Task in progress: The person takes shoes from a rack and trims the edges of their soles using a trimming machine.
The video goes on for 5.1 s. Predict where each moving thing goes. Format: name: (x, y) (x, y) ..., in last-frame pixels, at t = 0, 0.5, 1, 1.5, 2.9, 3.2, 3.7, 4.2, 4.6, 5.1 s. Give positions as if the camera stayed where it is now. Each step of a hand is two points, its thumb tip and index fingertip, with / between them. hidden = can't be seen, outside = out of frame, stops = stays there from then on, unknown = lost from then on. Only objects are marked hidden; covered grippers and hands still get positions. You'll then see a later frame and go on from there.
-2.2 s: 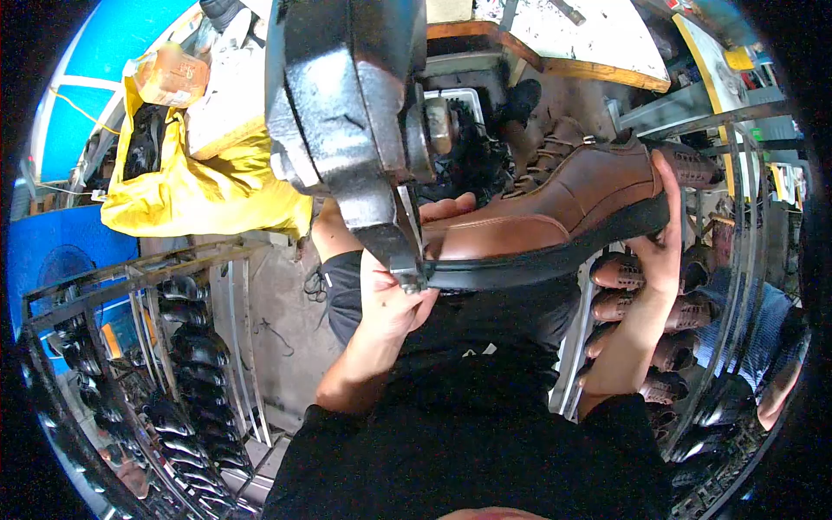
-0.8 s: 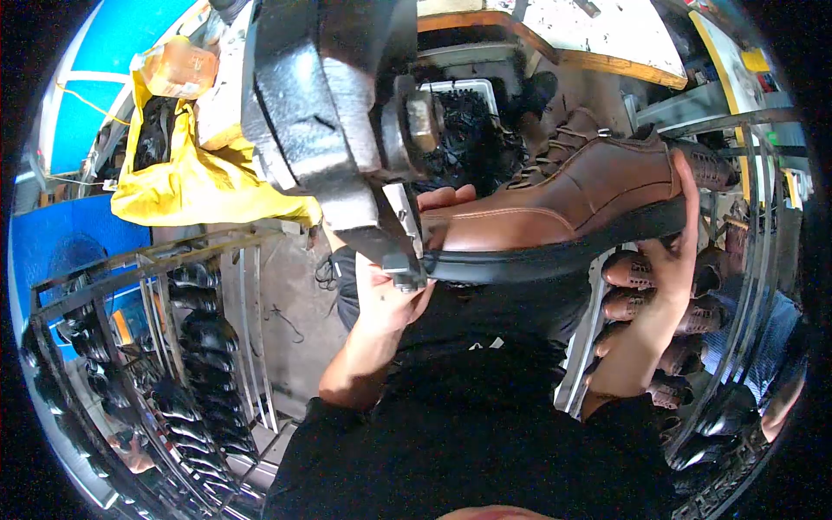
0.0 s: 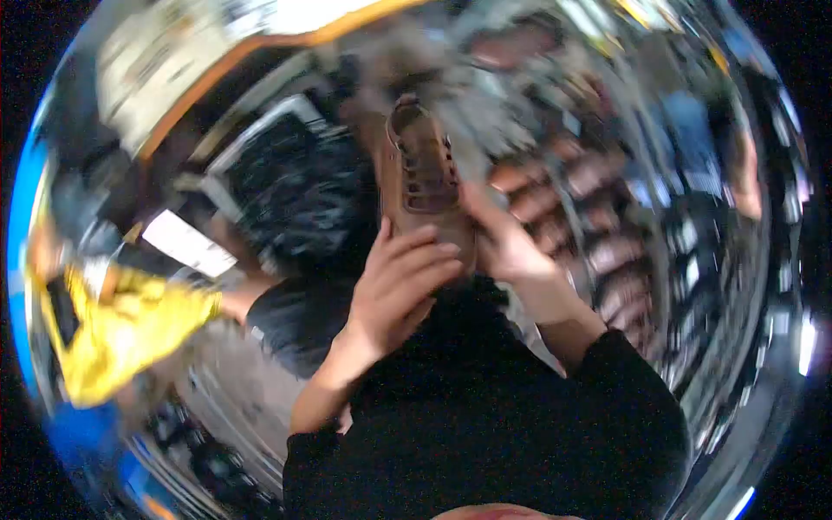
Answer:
brown leather shoe with black sole: (426, 188) (567, 323) (549, 297) (549, 297) (549, 297) (549, 297) (582, 348) (645, 398) (643, 402) (638, 395)
brown leather shoe with black sole: hidden hidden hidden (569, 336) (449, 238) (444, 238) (477, 249) (505, 275) (487, 275) (494, 281)
left hand: (434, 291)/(450, 260) (466, 295)/(478, 271) (469, 277)/(472, 255) (508, 283)/(513, 253) (450, 235)/(447, 212) (448, 241)/(435, 208) (474, 245)/(471, 211) (477, 293)/(476, 223) (430, 300)/(443, 228) (455, 319)/(444, 243)
right hand: (470, 196)/(439, 186) (574, 322)/(580, 315) (624, 299)/(626, 292) (569, 326)/(573, 317) (547, 318)/(544, 313) (537, 318)/(531, 311) (602, 367)/(605, 373) (696, 417)/(707, 400) (697, 426)/(710, 404) (697, 419)/(712, 388)

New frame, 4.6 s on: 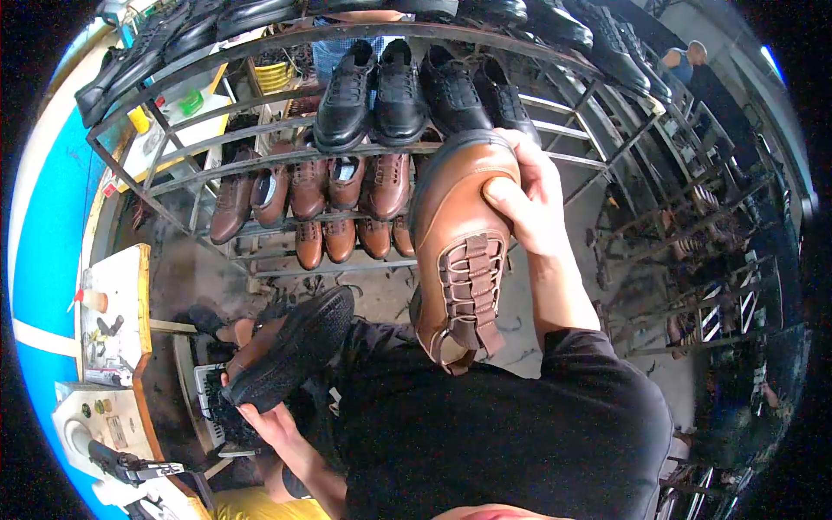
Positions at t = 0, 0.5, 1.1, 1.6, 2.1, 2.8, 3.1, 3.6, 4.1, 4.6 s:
brown leather shoe with black sole: (464, 247) (458, 248) (252, 357) (252, 424) (241, 431) (213, 426) (206, 422) (206, 420) stops
brown leather shoe with black sole: (289, 348) (288, 353) (270, 421) (275, 442) stops
left hand: (242, 408)/(230, 369) (249, 405)/(228, 378) (280, 420)/(261, 415) (226, 459)/(226, 431) (222, 446)/(197, 443) (195, 443)/(175, 447) (192, 442)/(175, 447) (194, 444)/(175, 448) stops
right hand: (483, 187)/(480, 143) (475, 183)/(467, 133) (209, 344)/(186, 325) (204, 432)/(180, 418) (234, 434)/(204, 432) (204, 425)/(175, 430) (192, 418)/(169, 430) (188, 416)/(171, 429) stops

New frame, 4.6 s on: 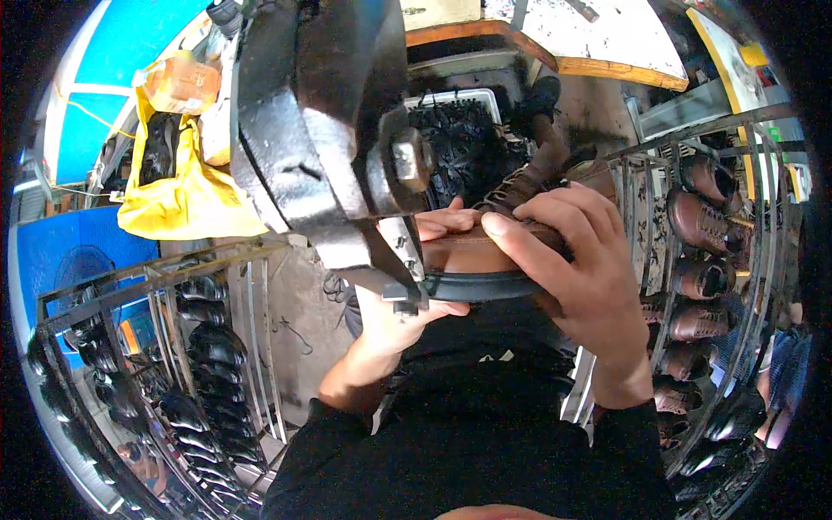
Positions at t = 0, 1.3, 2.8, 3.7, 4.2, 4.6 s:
brown leather shoe with black sole: (501, 240) (491, 238) (500, 242) (631, 360) (602, 421) (610, 403)
left hand: (472, 314)/(438, 228) (454, 319)/(425, 223) (466, 319)/(445, 228) (564, 404)/(592, 393) (440, 215)/(436, 209) (440, 227)/(410, 218)
right hand: (534, 268)/(504, 226) (536, 263)/(488, 224) (537, 265)/(490, 224) (611, 374)/(602, 346) (597, 424)/(597, 419) (592, 388)/(592, 384)

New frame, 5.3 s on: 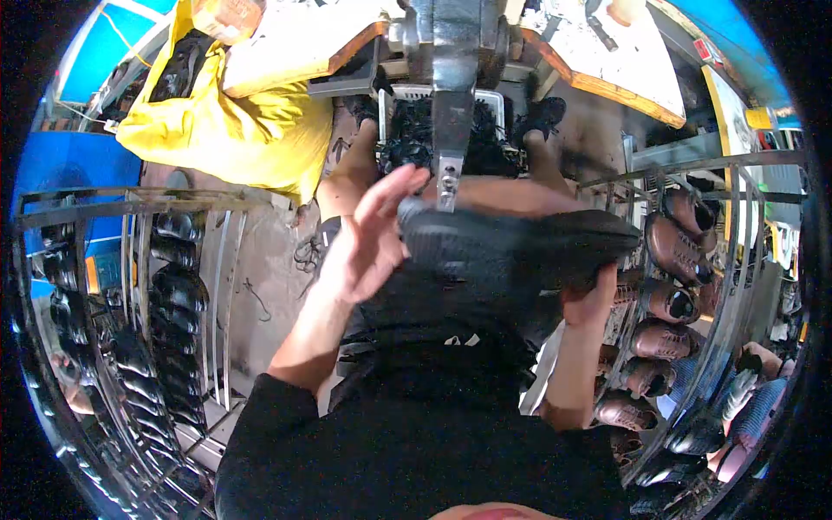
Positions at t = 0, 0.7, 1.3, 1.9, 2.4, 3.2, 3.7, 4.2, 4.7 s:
brown leather shoe with black sole: (517, 237) (567, 188) (464, 138) (360, 151) (420, 151) (495, 165) (517, 180) (518, 154) (431, 144)
left hand: (382, 216)/(410, 170) (469, 251)/(424, 168) (387, 227)/(342, 170) (290, 202)/(250, 165) (457, 227)/(452, 156) (427, 216)/(408, 149) (473, 239)/(466, 166) (427, 217)/(414, 154) (344, 194)/(339, 152)
right hand: (612, 261)/(593, 228) (690, 266)/(679, 226) (615, 231)/(656, 168) (469, 215)/(506, 145) (464, 227)/(488, 150) (559, 235)/(587, 159) (556, 239)/(580, 177) (606, 240)/(634, 158) (585, 222)/(612, 156)

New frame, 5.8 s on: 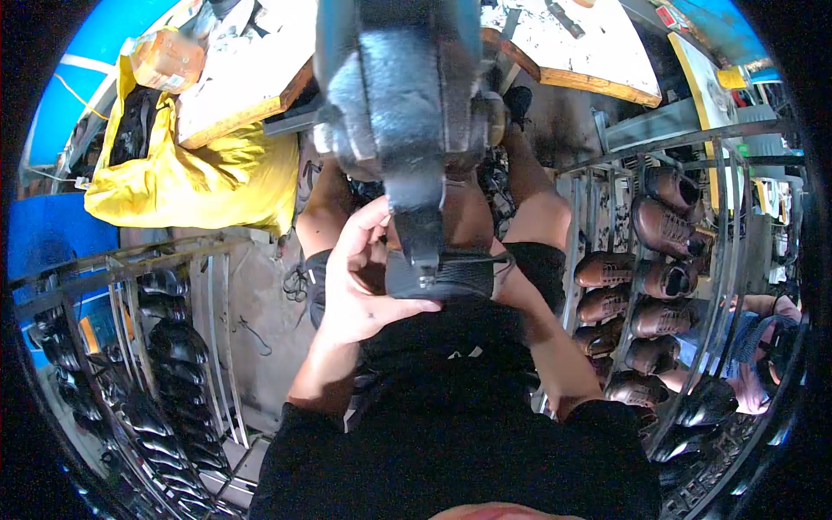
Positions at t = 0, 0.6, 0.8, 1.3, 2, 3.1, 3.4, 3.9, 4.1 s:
brown leather shoe with black sole: (449, 240) (488, 235) (497, 235) (516, 237) (412, 231) (593, 409) (532, 460) hidden hidden
left hand: (442, 310)/(401, 198) (444, 293)/(392, 224) (459, 295)/(406, 214) (447, 299)/(393, 226) (320, 297)/(308, 254) (502, 401)/(543, 388) (540, 400)/(574, 387) (382, 375)/(378, 351) (293, 366)/(287, 348)
right hand: (459, 280)/(471, 211) (542, 267)/(551, 213) (548, 262)/(558, 208) (609, 254)/(625, 192) (520, 280)/(562, 169) (645, 440)/(657, 389) (523, 490)/(519, 479) (569, 322)/(570, 311) (570, 292)/(572, 279)

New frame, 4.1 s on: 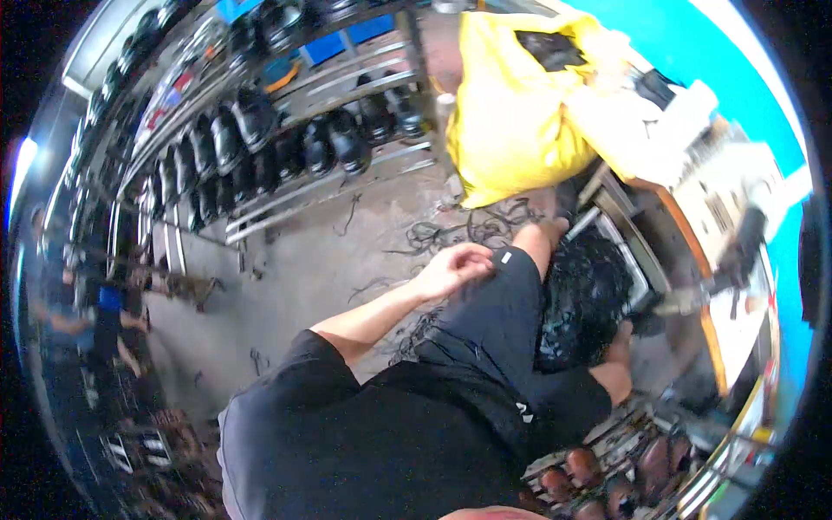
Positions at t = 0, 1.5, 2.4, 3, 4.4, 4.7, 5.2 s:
black leather shoe: hidden (530, 215) (640, 388) (645, 389) (639, 310) (631, 309) (623, 310)
left hand: (480, 266)/(487, 255) (501, 283)/(514, 255) (667, 299)/(664, 300) (658, 292)/(661, 296) (584, 210)/(598, 220) (568, 207)/(582, 215) (555, 219)/(559, 223)
right hand: (595, 436)/(601, 433) (547, 299)/(577, 271) (636, 466)/(643, 456) (653, 459)/(661, 453) (656, 375)/(687, 356) (647, 367)/(682, 344) (649, 342)/(687, 314)

